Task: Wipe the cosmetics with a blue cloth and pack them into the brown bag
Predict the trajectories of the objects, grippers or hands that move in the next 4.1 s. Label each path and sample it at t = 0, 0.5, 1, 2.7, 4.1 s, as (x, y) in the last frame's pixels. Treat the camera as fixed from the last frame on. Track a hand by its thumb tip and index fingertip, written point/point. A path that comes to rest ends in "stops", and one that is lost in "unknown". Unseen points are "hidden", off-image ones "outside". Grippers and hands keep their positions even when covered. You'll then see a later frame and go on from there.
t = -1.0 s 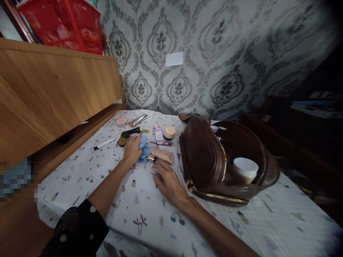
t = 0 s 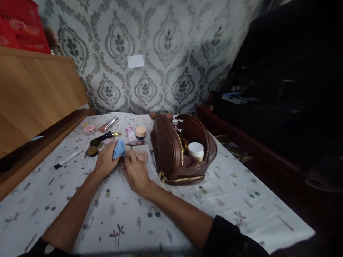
gold cosmetic bottle: (123, 161) (129, 161) (120, 164) (136, 155) (131, 153)
left hand: (119, 152)/(120, 144) (123, 148)/(121, 144) (119, 143)/(120, 145) unknown
right hand: (126, 167)/(124, 161) (129, 161)/(130, 161) (124, 167)/(125, 164) (132, 155)/(134, 156) (133, 154)/(134, 154)

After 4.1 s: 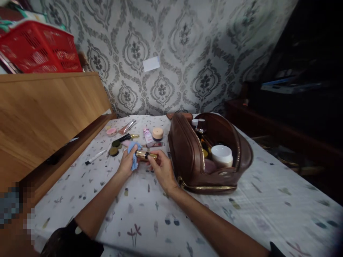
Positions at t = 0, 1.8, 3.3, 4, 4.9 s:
blue cloth: (134, 153) hidden (182, 167) (191, 184) hidden
gold cosmetic bottle: (146, 155) (141, 163) (228, 127) (214, 150) (230, 126)
right hand: (148, 156)/(149, 156) (142, 169)/(137, 162) (239, 120)/(240, 116) (211, 149)/(206, 150) (252, 97)/(227, 117)

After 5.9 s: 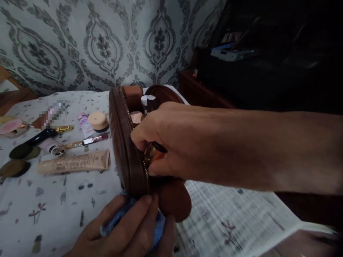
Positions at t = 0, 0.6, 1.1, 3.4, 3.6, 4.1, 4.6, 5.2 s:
gold cosmetic bottle: (152, 152) (148, 148) hidden (153, 180) (154, 182) (154, 183) (156, 184) (159, 186)
left hand: (154, 233)/(163, 220) (152, 239)/(165, 219) (152, 233)/(164, 219) (149, 235)/(164, 221) (149, 236)/(165, 220) (148, 252)/(171, 222) (143, 252)/(171, 222) (142, 251)/(170, 218)
right hand: (143, 156)/(153, 159) (152, 163)/(146, 160) (140, 152)/(135, 144) (145, 178)/(153, 188) (137, 157)/(144, 159) (132, 172)/(153, 187) unknown

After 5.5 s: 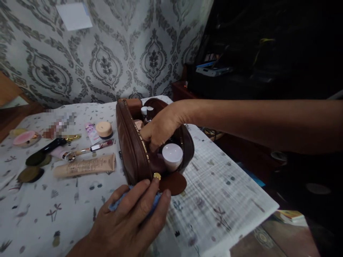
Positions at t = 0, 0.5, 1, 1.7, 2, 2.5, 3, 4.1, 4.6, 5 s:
blue cloth: (134, 203) (135, 202) (131, 202) (121, 199) (121, 199) (120, 198) (115, 203) hidden (58, 173) (39, 178)
left hand: (151, 219)/(168, 196) (151, 218)/(167, 195) (149, 221)/(162, 197) (150, 218)/(161, 198) (146, 218)/(160, 198) (145, 216)/(158, 198) (143, 226)/(160, 207) unknown
right hand: (152, 154)/(149, 164) (152, 165)/(157, 169) (154, 180)/(152, 178) (155, 174)/(154, 176) (150, 172)/(150, 171) (134, 168)/(144, 164) (138, 110)/(153, 120) outside (31, 255)/(58, 237) outside/(59, 241)

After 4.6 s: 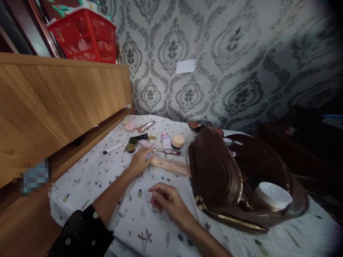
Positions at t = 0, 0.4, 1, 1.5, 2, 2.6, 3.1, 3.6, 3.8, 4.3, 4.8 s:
blue cloth: (148, 156) (136, 153) (122, 149) (120, 135) (116, 142) (136, 156) (156, 180) (161, 185) (163, 180) (159, 182) (158, 182)
small jar with pale yellow lid: hidden hidden hidden hidden (121, 136) (138, 142) (176, 188) (176, 188) (177, 185) (175, 185) (178, 184)
left hand: (153, 154)/(155, 150) (150, 151)/(151, 150) (123, 131)/(125, 129) (127, 124)/(131, 120) (124, 130)/(124, 131) (139, 139)/(140, 139) (160, 160)/(162, 160) (171, 167)/(176, 169) (174, 184)/(176, 174) (172, 180)/(170, 176) (170, 177)/(174, 172)
right hand: (151, 190)/(149, 193) (152, 192)/(150, 196) (158, 186)/(154, 193) unknown

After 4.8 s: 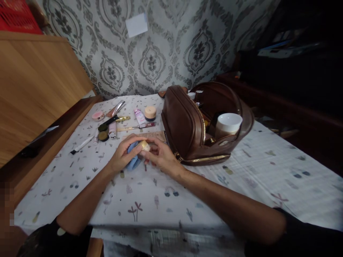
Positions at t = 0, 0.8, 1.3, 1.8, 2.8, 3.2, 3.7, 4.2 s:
blue cloth: (133, 156) (134, 162) (136, 163) hidden hidden (99, 137) (135, 163) (139, 150)
small jar with pale yellow lid: (145, 146) (143, 146) (143, 151) (150, 141) (148, 149) (144, 147) hidden hidden
small dark jar with olive-gold lid: (103, 136) (103, 136) (103, 136) (103, 136) (102, 135) (102, 134) (146, 144) (145, 147)
left hand: (142, 145)/(148, 140) (141, 143)/(145, 137) (138, 135)/(142, 136) unknown
right hand: (139, 153)/(142, 145) (142, 147)/(142, 142) (138, 158)/(139, 144) (146, 143)/(147, 141) (148, 153)/(144, 146) (150, 152)/(144, 144) (142, 151)/(142, 137) (142, 153)/(143, 143)

